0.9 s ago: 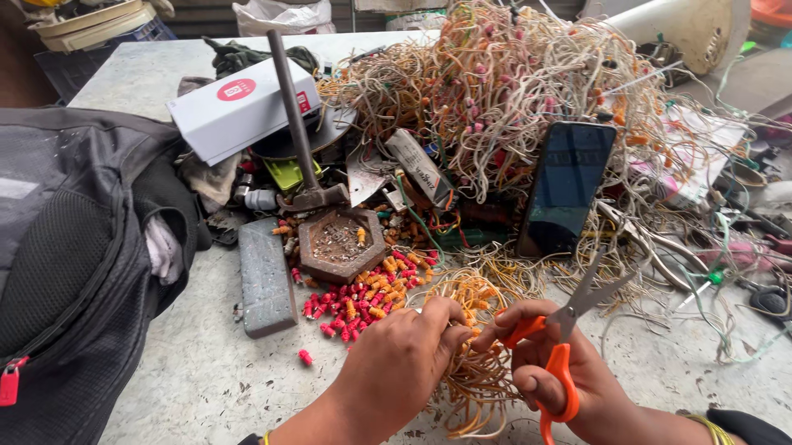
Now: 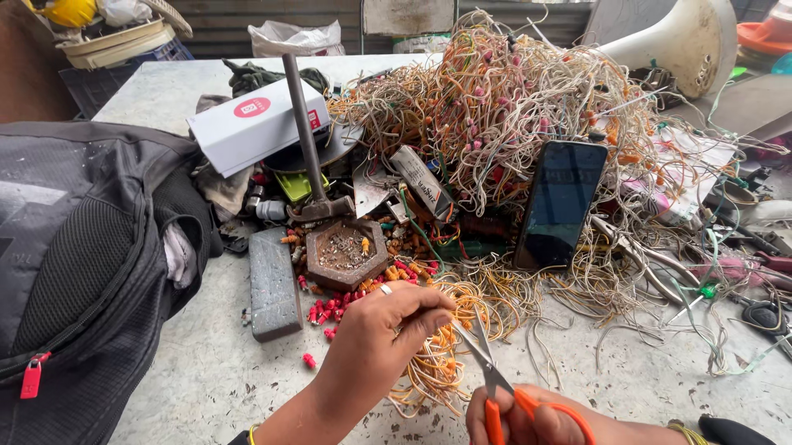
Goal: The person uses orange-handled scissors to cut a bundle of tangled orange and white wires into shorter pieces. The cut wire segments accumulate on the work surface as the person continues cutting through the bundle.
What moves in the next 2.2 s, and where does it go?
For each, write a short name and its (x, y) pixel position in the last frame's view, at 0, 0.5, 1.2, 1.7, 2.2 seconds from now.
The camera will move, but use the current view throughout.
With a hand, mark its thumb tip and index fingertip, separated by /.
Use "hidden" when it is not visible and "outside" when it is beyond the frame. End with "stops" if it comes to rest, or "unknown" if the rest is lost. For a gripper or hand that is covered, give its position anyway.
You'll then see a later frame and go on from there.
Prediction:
orange-handled scissors: (495, 381) (501, 377) (509, 373) (513, 379) (570, 323)
bundle of orange and white wires: (439, 346) (476, 342) (478, 333) (458, 362) (458, 362)
small orange bulb cap: hidden (481, 342) (480, 340) (459, 322) hidden
left hand: (448, 317)/(445, 305) (475, 349)/(477, 330) (475, 355)/(477, 332) (458, 329)/(457, 318) (393, 302)/(408, 289)

